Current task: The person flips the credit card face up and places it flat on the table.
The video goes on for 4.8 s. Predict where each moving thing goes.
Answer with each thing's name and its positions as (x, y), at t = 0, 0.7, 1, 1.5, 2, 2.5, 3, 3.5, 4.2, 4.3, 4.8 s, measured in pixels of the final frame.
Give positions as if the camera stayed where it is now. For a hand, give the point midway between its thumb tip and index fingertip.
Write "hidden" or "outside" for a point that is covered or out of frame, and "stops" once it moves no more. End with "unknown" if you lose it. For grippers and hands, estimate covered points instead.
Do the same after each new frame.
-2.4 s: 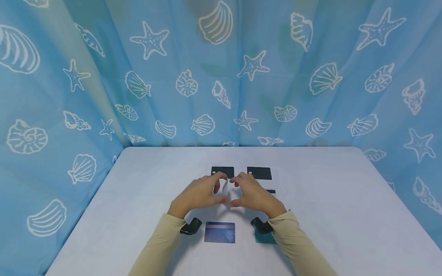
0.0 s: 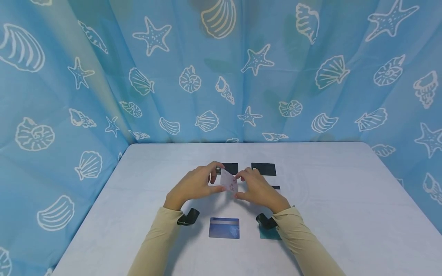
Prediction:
pink floral credit card: (229, 182) (227, 181) (227, 182) (227, 185) (226, 187) (226, 190) stops
left hand: (228, 177) (223, 179) (222, 180) (221, 184) (221, 186) (220, 188) stops

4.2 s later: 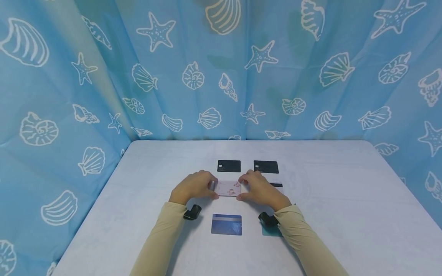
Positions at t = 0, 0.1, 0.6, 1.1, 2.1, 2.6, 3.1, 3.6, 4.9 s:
left hand: (222, 189) (222, 188) (222, 188) (224, 179) (244, 168) (257, 172) (262, 183) (264, 186) (262, 188)
right hand: (240, 188) (240, 188) (240, 189) (247, 177) (274, 170) (277, 176) (280, 187) stops

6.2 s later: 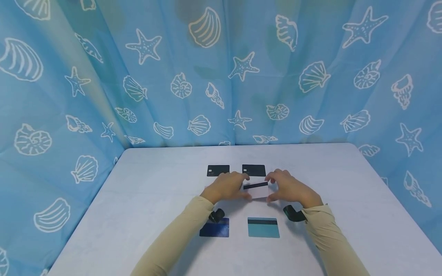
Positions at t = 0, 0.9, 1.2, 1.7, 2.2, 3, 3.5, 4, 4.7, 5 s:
left hand: (253, 187) (262, 186) (265, 186) (266, 186) (266, 184) (265, 184) (265, 183) (265, 183) (264, 178) (262, 176)

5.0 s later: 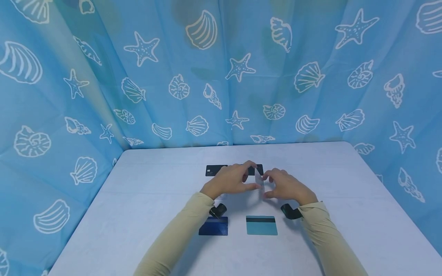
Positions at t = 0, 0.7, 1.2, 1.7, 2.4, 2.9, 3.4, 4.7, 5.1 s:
pink floral credit card: (259, 182) (258, 181) (257, 183) (256, 184) (255, 189) (255, 190) (255, 190) (251, 189) (251, 189)
left hand: (259, 175) (253, 176) (250, 179) (249, 183) (247, 187) (247, 188) (246, 189) (239, 183) (226, 184)
right hand: (264, 187) (267, 185) (267, 185) (267, 186) (266, 189) (265, 190) (266, 190) (259, 173) (248, 171)

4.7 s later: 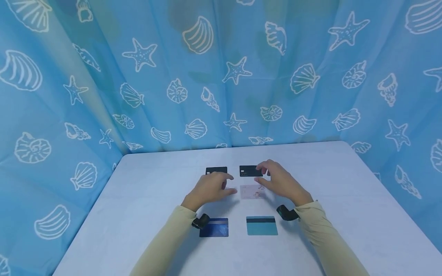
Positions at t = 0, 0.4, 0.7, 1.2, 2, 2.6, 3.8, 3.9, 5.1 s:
dark blue credit card: (215, 228) (215, 228) (215, 228) (215, 228) (215, 226) (215, 224) (214, 218) stops
left hand: (238, 184) (225, 185) (221, 194) (218, 213) (210, 222) (210, 221) (210, 217) stops
right hand: (258, 174) (247, 172) (237, 179) (225, 197) (225, 221) (226, 222) (225, 218) (225, 218) (223, 212)

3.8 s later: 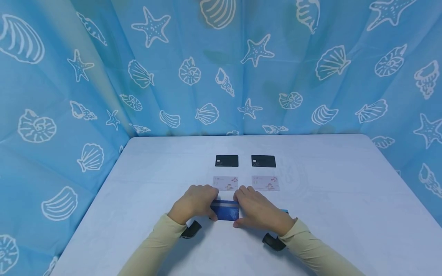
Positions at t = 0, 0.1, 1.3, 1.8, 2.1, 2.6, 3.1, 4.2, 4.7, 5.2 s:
dark blue credit card: (225, 210) (225, 210) (226, 207) (227, 206) (227, 203) (228, 201) (228, 200) (230, 199) stops
left hand: (221, 208) (221, 208) (223, 206) (224, 206) (229, 203) (234, 201) (234, 199) (237, 198) stops
right hand: (237, 211) (237, 210) (235, 205) (235, 204) (235, 202) (232, 201) stops

